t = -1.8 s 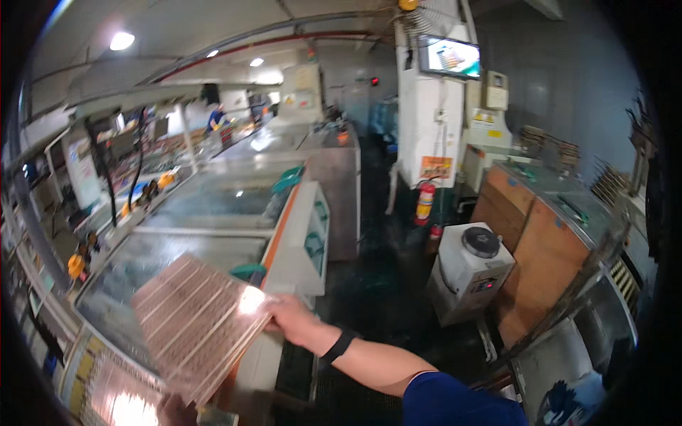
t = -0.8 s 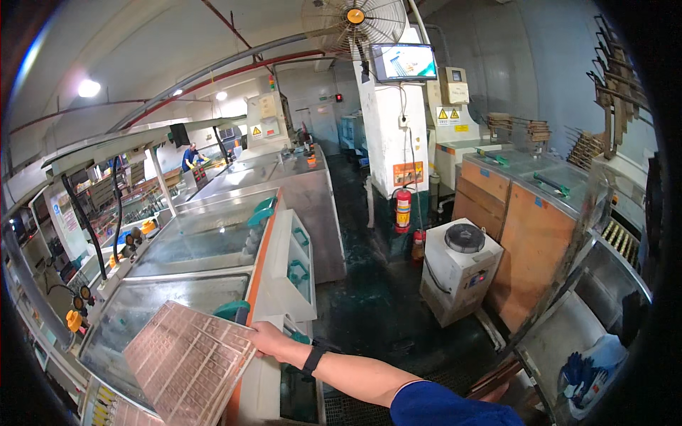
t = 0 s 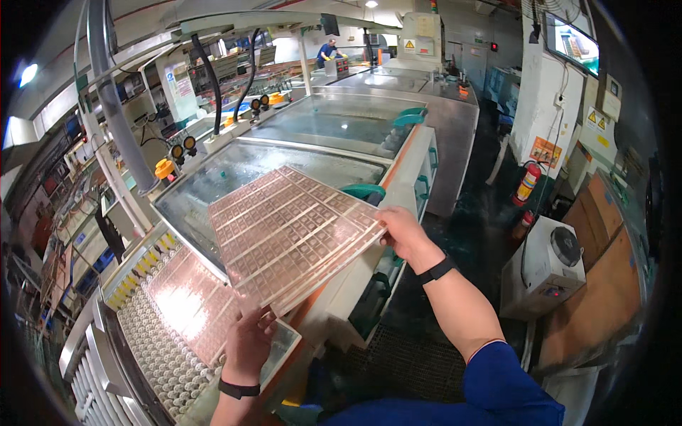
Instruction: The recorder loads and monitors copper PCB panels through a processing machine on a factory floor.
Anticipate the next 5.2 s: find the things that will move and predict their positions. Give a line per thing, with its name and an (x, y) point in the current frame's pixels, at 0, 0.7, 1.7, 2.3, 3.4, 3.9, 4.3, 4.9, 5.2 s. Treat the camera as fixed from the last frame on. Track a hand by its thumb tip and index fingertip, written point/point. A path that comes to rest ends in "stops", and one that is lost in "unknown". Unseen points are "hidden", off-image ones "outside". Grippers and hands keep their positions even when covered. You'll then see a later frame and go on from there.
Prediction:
copper PCB panel: (290, 234) (276, 236) (283, 228) (274, 231) (168, 323) (170, 316) (188, 262) stops
copper PCB panel: hidden hidden hidden (356, 263) (307, 230) (304, 228) (295, 233) (294, 225) (281, 231)
left hand: (263, 315)/(264, 309) (278, 300)/(282, 302) (232, 330)/(211, 321) (257, 293)/(263, 291) (173, 385)/(175, 381) (206, 361)/(185, 351) (213, 328)/(208, 326) (268, 292)/(271, 298) (235, 298)/(239, 295)
right hand: (378, 211)/(377, 219) (380, 209)/(374, 210) (385, 212)/(381, 212) (389, 214)/(388, 217) (393, 213)/(385, 210) (390, 213)/(384, 212) (381, 214)/(378, 214) (368, 224)/(362, 226) (372, 220)/(366, 223)

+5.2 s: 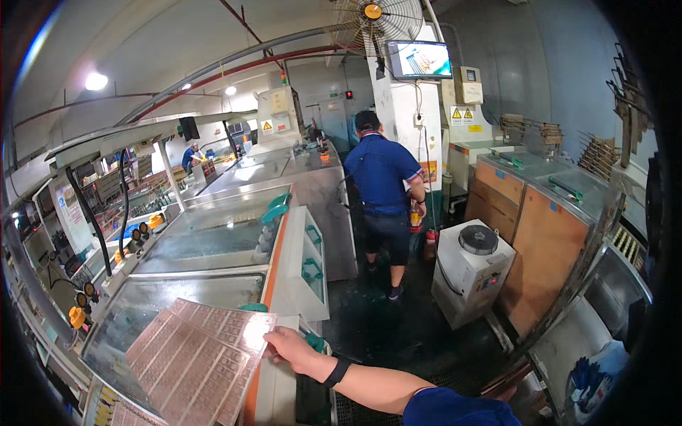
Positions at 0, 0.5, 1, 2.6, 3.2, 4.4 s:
copper PCB panel: (190, 373) (186, 378) (184, 383) (150, 392) hidden hidden
copper PCB panel: (229, 325) (225, 325) (229, 327) (239, 325) (219, 348) (215, 353)
right hand: (263, 336)/(259, 340) (247, 341)/(242, 344) (248, 342)/(245, 347) (261, 338)/(257, 333) (264, 333)/(261, 327) (266, 337)/(264, 327)

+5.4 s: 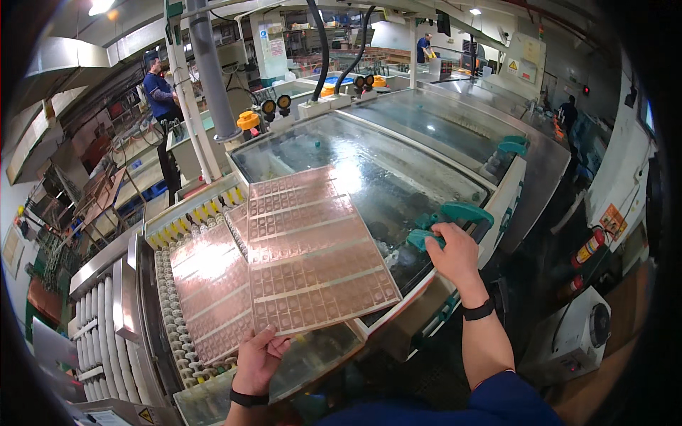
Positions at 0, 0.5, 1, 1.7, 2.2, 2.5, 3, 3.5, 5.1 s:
copper PCB panel: (211, 290) (211, 290) (227, 283) (229, 280) (237, 278) stops
copper PCB panel: (311, 250) (333, 245) (328, 245) (328, 245) (340, 246) (340, 247) (331, 246) (326, 245) (186, 303)
left hand: (269, 327)/(271, 321) (287, 317)/(298, 312) (236, 335)/(214, 327) (242, 330)/(222, 322) (281, 325)/(285, 311) (290, 330)/(292, 322) (282, 324)/(284, 317) (290, 322)/(292, 315) (225, 353)/(207, 344)
right hand: (432, 239)/(437, 230) (435, 236)/(440, 227) (439, 233)/(443, 229) (435, 232)/(439, 228) (437, 233)/(441, 229) (437, 233)/(440, 230) (438, 232)/(440, 228) (441, 231)/(444, 227) (448, 223)/(447, 218)

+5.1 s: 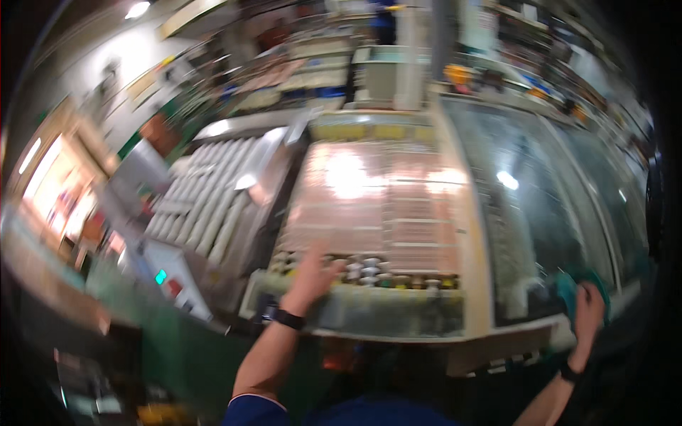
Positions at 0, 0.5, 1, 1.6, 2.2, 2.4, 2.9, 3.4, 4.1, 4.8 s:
copper PCB panel: (339, 199) (422, 196) stops
stack of copper PCB panels: hidden hidden (102, 408) (102, 408) hidden (93, 422) (94, 406) (87, 370) (144, 388) outside
left hand: (342, 265)/(329, 246) (205, 345)/(204, 336) (140, 399)/(141, 397) (131, 420)/(134, 421) (132, 417)/(135, 418) (129, 408)/(131, 408) (148, 397)/(153, 400) (109, 383)/(107, 378) (160, 389)/(158, 381) (223, 408)/(236, 412)
right hand: (583, 290)/(584, 285) (352, 358)/(356, 344) (128, 376)/(130, 373) (98, 416)/(108, 419) (103, 422)/outside (100, 417)/(105, 419) (93, 388)/(97, 393) (73, 343)/(78, 347) (130, 390)/(132, 386) outside

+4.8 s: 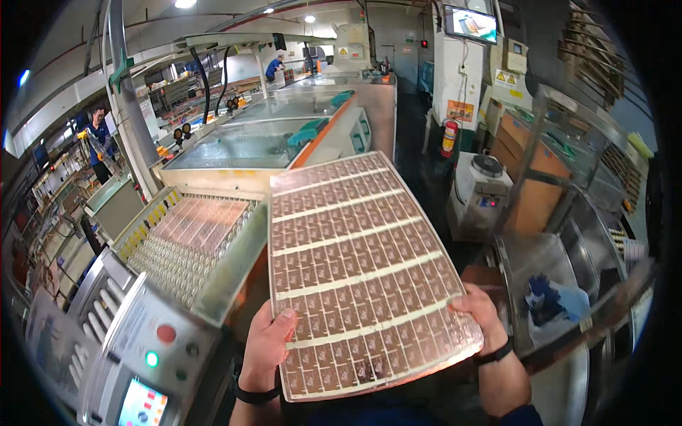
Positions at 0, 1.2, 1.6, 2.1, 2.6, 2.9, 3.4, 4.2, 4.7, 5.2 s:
stack of copper PCB panels: (357, 272) (295, 150) (293, 156) (287, 159) (288, 152) (299, 147) (314, 146) (290, 155) (293, 154) (291, 147)
copper PCB panel: hidden hidden hidden hidden hidden hidden (265, 160) (182, 266) (189, 244) (206, 215)
left hand: (294, 312)/(302, 308) (283, 160)/(286, 163) (218, 212)/(205, 217) (221, 250)/(213, 253) (271, 170)/(258, 173) (283, 166)/(286, 168) (246, 184)/(243, 182) (188, 318)/(186, 319) (209, 271)/(195, 276) (293, 160)/(297, 164)
right hand: (456, 304)/(437, 294) (340, 118)/(335, 123) (339, 125)/(336, 128) (331, 134)/(329, 133) (330, 127)/(328, 133) (337, 124)/(335, 129) stops

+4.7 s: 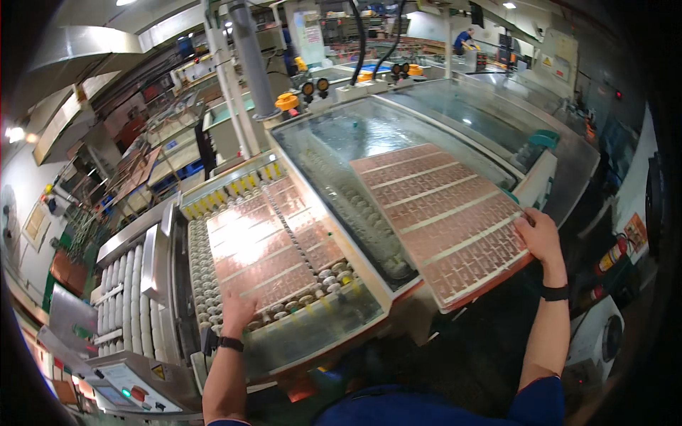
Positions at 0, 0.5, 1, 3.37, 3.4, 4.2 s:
stack of copper PCB panels: (445, 218) (448, 218) (447, 209) (428, 191) (414, 199) (476, 241)
copper PCB panel: (256, 252) (291, 234) stops
left hand: (256, 302)/(242, 294) (420, 279)/(427, 276) (406, 275)/(399, 286) (337, 348)/(345, 345) (332, 347)/(340, 344) (362, 272)/(364, 261)
right hand: (521, 219)/(527, 224) (526, 214)/(523, 217) (505, 201)/(506, 210) (505, 196)/(502, 193) (505, 196)/(502, 193) (509, 204)/(511, 209)

